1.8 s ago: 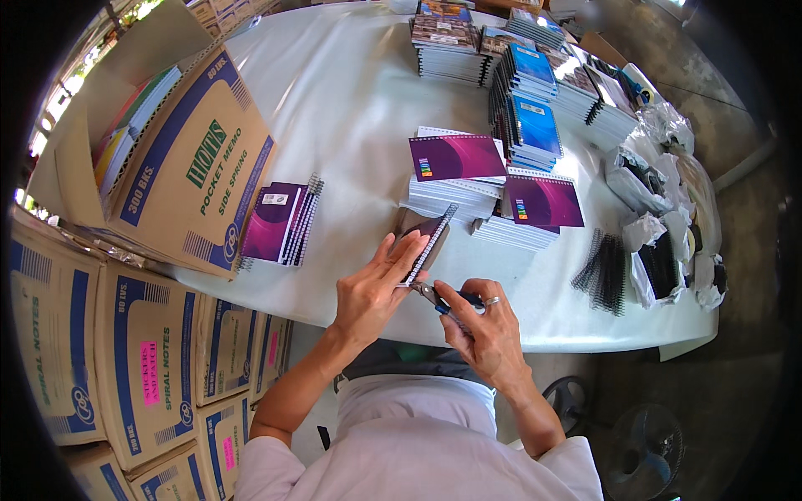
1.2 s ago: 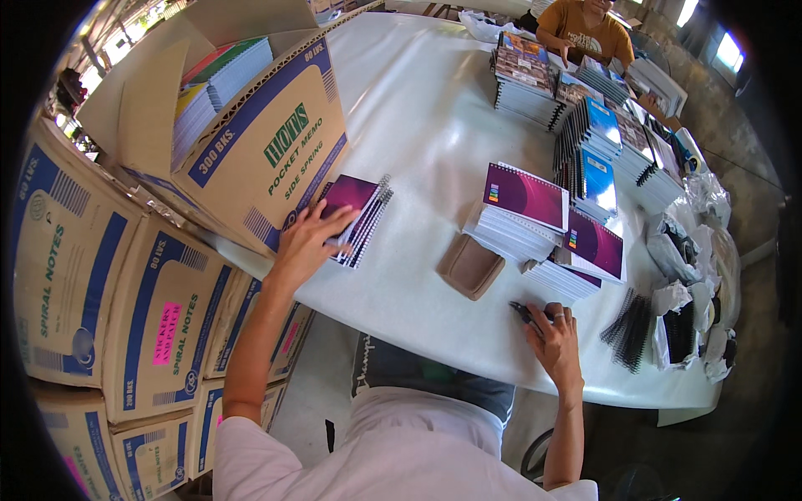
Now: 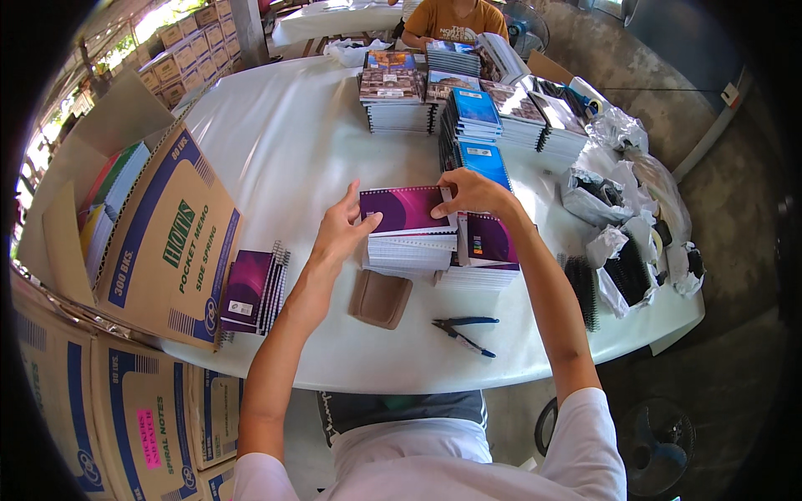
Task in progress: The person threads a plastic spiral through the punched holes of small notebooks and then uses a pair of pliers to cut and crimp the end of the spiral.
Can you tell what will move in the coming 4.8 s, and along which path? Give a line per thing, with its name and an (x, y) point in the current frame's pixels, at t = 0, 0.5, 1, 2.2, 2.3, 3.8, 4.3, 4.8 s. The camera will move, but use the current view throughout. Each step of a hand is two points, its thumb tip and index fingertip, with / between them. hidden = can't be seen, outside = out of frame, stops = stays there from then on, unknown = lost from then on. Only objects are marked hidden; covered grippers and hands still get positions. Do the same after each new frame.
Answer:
brown rubber pad: (381, 299) (381, 299) (381, 299) (381, 299) (381, 299) (381, 299) (380, 297) (417, 330)
small purple notebook: (405, 209) (419, 186) (395, 348) (397, 349) (398, 349) (392, 354) (386, 360) (382, 343)
black plastic spiral: hidden hidden hidden (563, 269) (565, 271) (466, 348) (455, 371) (429, 342)
left hand: (381, 217)/(354, 185) (377, 228)/(331, 176) (377, 357)/(326, 306) (417, 354)/(423, 319) (417, 354)/(424, 319) (420, 360)/(434, 324) (407, 375)/(413, 338) (393, 356)/(374, 288)
right hand: (434, 218)/(443, 196) (446, 200)/(459, 175) (414, 353)/(426, 340) (556, 259)/(562, 263) (560, 257)/(564, 262) (447, 356)/(448, 343) (405, 318)/(401, 296) (444, 326)/(426, 320)

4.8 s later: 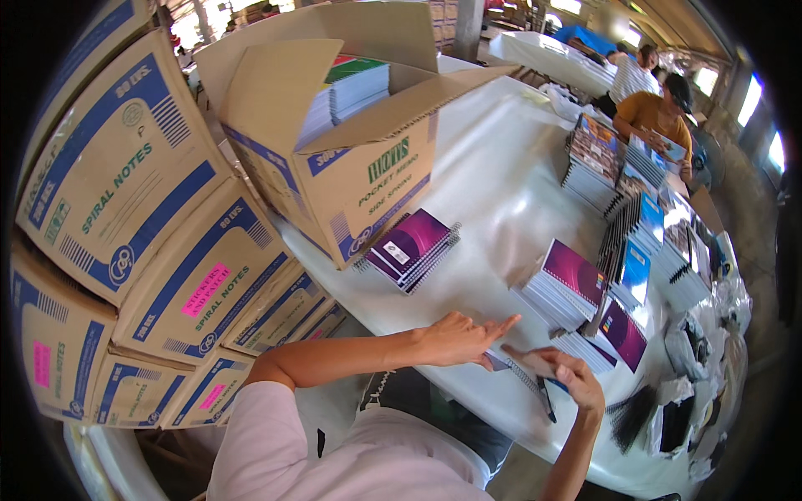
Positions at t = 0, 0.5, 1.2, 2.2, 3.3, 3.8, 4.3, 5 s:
blue-handled pliers: (545, 393) (545, 393) (545, 393) (545, 393) (546, 374) (506, 374) (529, 373) (551, 373)
brown rubber pad: (531, 361) (522, 355) (506, 346) (494, 324) (506, 313) stops
small purple notebook: (485, 356) (484, 351) (478, 342) (484, 348) (488, 304) (509, 326) (498, 312) (433, 221)
black plastic spiral: (524, 377) (518, 368) (506, 361) (496, 351) (494, 302) (516, 334) (506, 319) (460, 231)
left hand: (486, 371)/(512, 309) (483, 361)/(510, 302) (475, 351)/(500, 285) (472, 340)/(470, 269) (482, 330)/(492, 285) (494, 353)/(509, 318) (479, 331)/(502, 294) (399, 190)/(408, 180)
right hand: (548, 371)/(531, 358) (537, 368)/(517, 352) (524, 358)/(510, 342) (506, 335)/(493, 323) (540, 375)/(556, 359) (495, 386)/(509, 361) (520, 374)/(519, 363) (451, 259)/(442, 229)

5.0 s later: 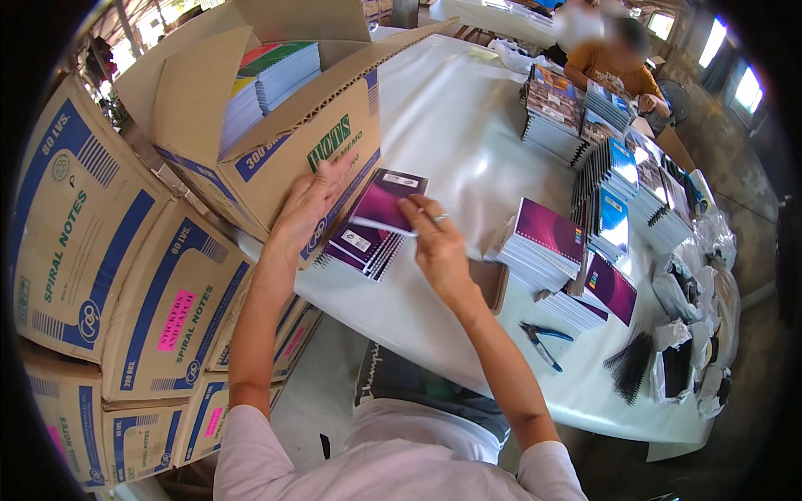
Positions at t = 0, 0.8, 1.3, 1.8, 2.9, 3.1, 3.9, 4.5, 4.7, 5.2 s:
small purple notebook: (390, 202) (367, 226) stops
small purple notebook: (550, 230) (544, 229) (546, 232) (546, 232) (487, 335) (491, 333) (491, 331) (486, 332) (484, 329) (474, 346)
black plastic spiral: (420, 208) (403, 225) (392, 235) stops
black plastic spiral: hidden hidden hidden hidden hidden hidden (602, 344) (539, 348) (530, 350) (517, 367)
left hand: (347, 176)/(357, 163) (434, 242)/(450, 220) (441, 254)/(459, 236) (451, 265)/(471, 243) (495, 346)/(509, 284) (499, 348)/(521, 315) (500, 344)/(517, 316) (500, 345)/(519, 317) (500, 345)/(520, 318) (481, 364)/(505, 349)
right hand: (416, 238)/(400, 210) (527, 250)/(512, 223) (530, 244)/(513, 222) (529, 243)/(514, 221) (488, 345)/(497, 334) (559, 347)/(559, 334) (592, 348)/(593, 327) (517, 348)/(519, 337) (518, 354)/(520, 344) (516, 355)/(516, 342)

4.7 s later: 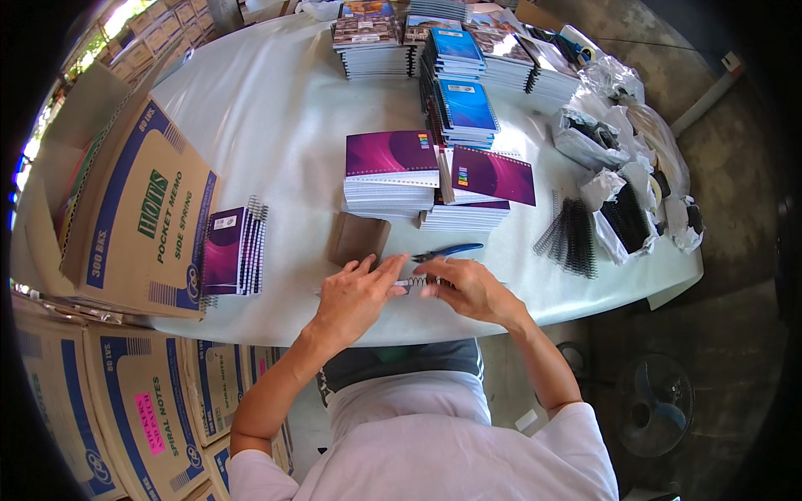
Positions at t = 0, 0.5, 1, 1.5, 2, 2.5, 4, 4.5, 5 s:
brown rubber pad: (358, 239) (358, 239) (399, 262) (408, 283) (396, 279) (378, 274) (368, 273) (361, 287) (344, 259)
small purple notebook: (370, 287) (376, 306) (349, 306) (351, 296) (351, 290) (342, 291) (378, 286) (387, 293) (386, 292)
black plastic spiral: (436, 281) (433, 304) (432, 298) (419, 296) (405, 289) (402, 297) (403, 283) (411, 292) (401, 287)
left hand: (401, 291)/(406, 254) (396, 317)/(414, 291) (374, 313)/(363, 252) (377, 308)/(373, 255) (373, 303)/(369, 240) (368, 303)/(360, 234) (364, 301)/(336, 235) (365, 298)/(322, 231) (364, 295)/(329, 239)
right hand: (426, 291)/(421, 280) (424, 293)/(417, 280) (417, 287)/(398, 261) (430, 287)/(407, 277) (417, 277)/(395, 270) (397, 285)/(381, 271) (391, 281)/(374, 270) (373, 285)/(360, 269) (359, 279)/(354, 251)

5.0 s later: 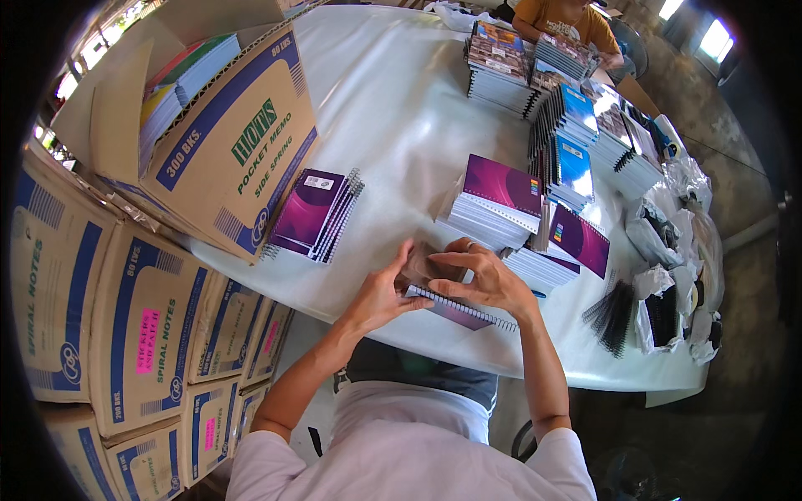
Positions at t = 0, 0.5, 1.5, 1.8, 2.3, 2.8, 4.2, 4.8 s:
blue-handled pliers: (519, 310) (519, 310) (507, 297) (482, 338) (472, 355) (513, 286) (526, 294) (526, 294)
brown rubber pad: (432, 266) (454, 263) stops
small purple notebook: (449, 308) (430, 298) (462, 287) (454, 287) (451, 283) (308, 206) stops
small purple notebook: (503, 185) (503, 185) (503, 185) (503, 185) (503, 185) (503, 185) (497, 195) (533, 147)
black plastic spiral: (464, 308) (435, 294) (472, 285) (470, 293) (467, 291) (328, 212) stops
left hand: (427, 303)/(414, 240) (425, 301)/(437, 270) (441, 313)/(450, 261) (450, 313)/(467, 281) (445, 309)/(468, 281) (322, 261)/(326, 212) (455, 227)/(454, 178) (481, 208)/(468, 154)
right hand: (436, 288)/(437, 260) (439, 304)/(440, 294) (516, 308)/(521, 285) (477, 347)/(485, 320) (479, 348)/(464, 347) (511, 295)/(518, 272) (481, 204)/(463, 187) (524, 146)/(505, 127)

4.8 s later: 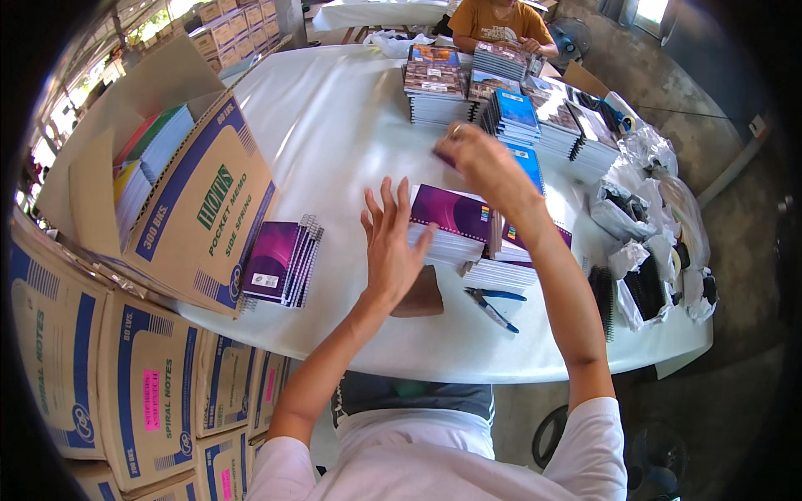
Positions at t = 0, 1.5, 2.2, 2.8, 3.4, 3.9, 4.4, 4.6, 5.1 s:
brown rubber pad: (417, 292) (417, 292) (417, 292) (417, 292) (407, 288) (426, 299) (448, 310) (442, 308) (427, 300)
small purple notebook: (466, 160) (420, 340) (419, 334) (416, 333) (403, 346) (390, 347) (390, 317) stops
black plastic spiral: hidden (587, 279) (497, 329) (479, 339) (471, 363) (460, 369) (453, 346) (453, 338) (442, 327)
left hand: (431, 229)/(408, 182) (444, 346)/(455, 310) (443, 340)/(452, 306) (444, 342)/(453, 305) (436, 367)/(447, 336) (426, 375)/(451, 343) (420, 338)/(431, 269) (418, 336)/(428, 264) (403, 327)/(411, 259)
right hand: (459, 162)/(437, 147) (588, 270)/(597, 270) (472, 338)/(470, 323) (463, 343)/(464, 333) (428, 309)/(426, 292) (425, 331)/(427, 306) (459, 329)/(437, 313) (461, 329)/(434, 312) (448, 320)/(420, 303)

